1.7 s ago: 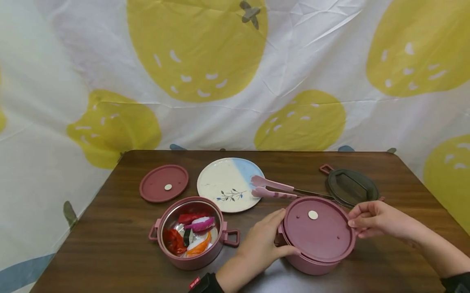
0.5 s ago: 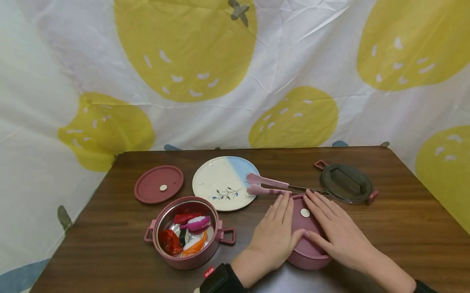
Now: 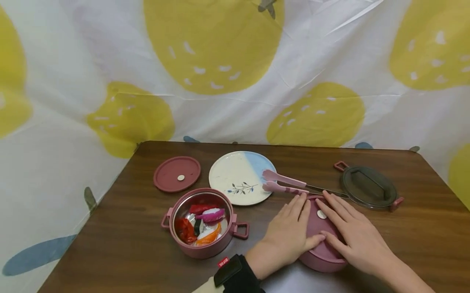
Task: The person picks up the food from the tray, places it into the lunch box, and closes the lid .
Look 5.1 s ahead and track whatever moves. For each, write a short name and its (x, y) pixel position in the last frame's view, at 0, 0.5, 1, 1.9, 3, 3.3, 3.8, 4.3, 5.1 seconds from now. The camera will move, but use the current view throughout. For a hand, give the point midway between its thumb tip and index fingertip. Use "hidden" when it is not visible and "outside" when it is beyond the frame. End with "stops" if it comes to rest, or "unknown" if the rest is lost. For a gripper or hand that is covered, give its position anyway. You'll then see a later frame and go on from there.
maroon round lid: (177, 174) (177, 174) (177, 174) (177, 174) (177, 175) (174, 178) (170, 176) (181, 176) (204, 215)
left hand: (307, 212) (308, 214) (301, 202) (174, 155) (170, 189) (169, 190) (163, 184) (169, 191) (180, 229)

